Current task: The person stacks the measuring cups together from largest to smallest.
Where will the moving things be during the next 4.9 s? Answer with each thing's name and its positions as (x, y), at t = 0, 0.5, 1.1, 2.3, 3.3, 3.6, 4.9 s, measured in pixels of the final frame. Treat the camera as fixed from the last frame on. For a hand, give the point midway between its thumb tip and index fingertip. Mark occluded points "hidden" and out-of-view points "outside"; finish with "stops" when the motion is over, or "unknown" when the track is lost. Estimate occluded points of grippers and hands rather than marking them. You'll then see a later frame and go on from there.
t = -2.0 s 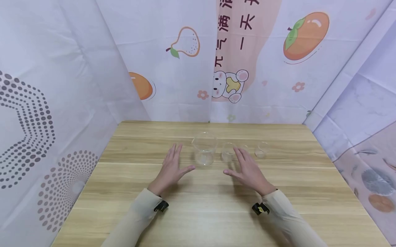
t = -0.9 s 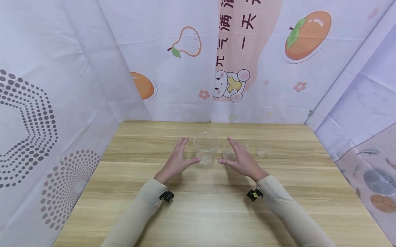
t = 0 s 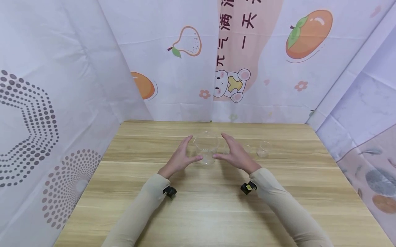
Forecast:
large clear measuring cup: (206, 148) (206, 148) (207, 148) (206, 148) (206, 148) (207, 149) (211, 160)
left hand: (196, 146) (197, 145) (200, 145) (200, 144) (201, 143) (202, 144) (208, 155)
right hand: (216, 145) (212, 142) (211, 142) (209, 144) (209, 143) (210, 143) (216, 155)

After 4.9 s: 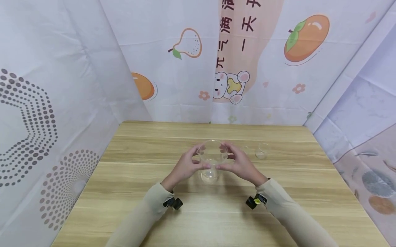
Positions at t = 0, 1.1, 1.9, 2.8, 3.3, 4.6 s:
large clear measuring cup: (211, 161) (214, 171) stops
left hand: (208, 155) (211, 167) (212, 171) stops
right hand: (216, 156) (218, 168) (218, 170) stops

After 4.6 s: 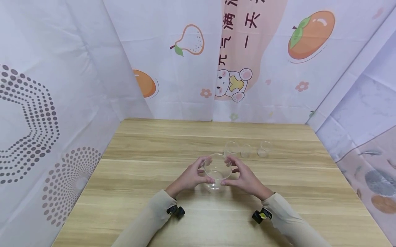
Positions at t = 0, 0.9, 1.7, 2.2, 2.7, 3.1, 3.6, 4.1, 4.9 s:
right hand: (221, 170) (232, 156) (233, 148) (233, 148) (233, 147) (232, 147) (233, 146) (232, 146) (228, 147)

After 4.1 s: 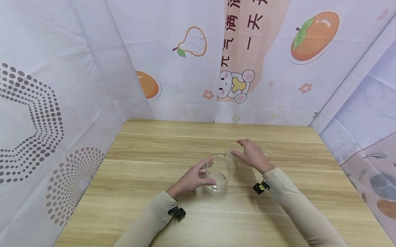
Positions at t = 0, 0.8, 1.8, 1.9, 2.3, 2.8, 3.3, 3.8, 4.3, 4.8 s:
medium clear measuring cup: (233, 152) (234, 152) (233, 152) (233, 152) (233, 152) (233, 151) (234, 149) (235, 146) (237, 142) (237, 140)
right hand: (234, 148) (230, 149) (231, 149) (231, 149) (231, 149) (231, 148) (232, 146) (234, 142) (237, 139) (236, 137)

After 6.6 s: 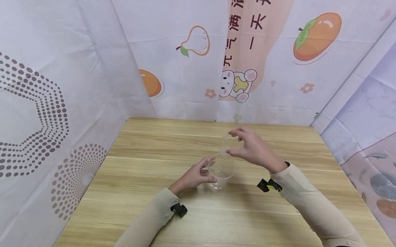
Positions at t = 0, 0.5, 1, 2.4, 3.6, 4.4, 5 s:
medium clear measuring cup: (230, 145) (226, 150) (224, 154) (222, 164) (219, 169) (217, 171) (216, 172)
right hand: (227, 142) (223, 148) (221, 152) (218, 161) (216, 168) (214, 171) (212, 173)

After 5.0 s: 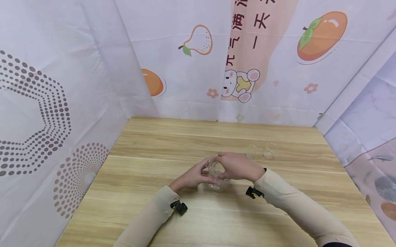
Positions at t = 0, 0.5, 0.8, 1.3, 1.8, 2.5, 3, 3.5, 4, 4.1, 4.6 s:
right hand: (214, 173) (213, 174) (212, 173) (212, 174) (213, 175) (217, 163) (223, 156) (232, 153) (242, 151) (242, 151) (247, 147)

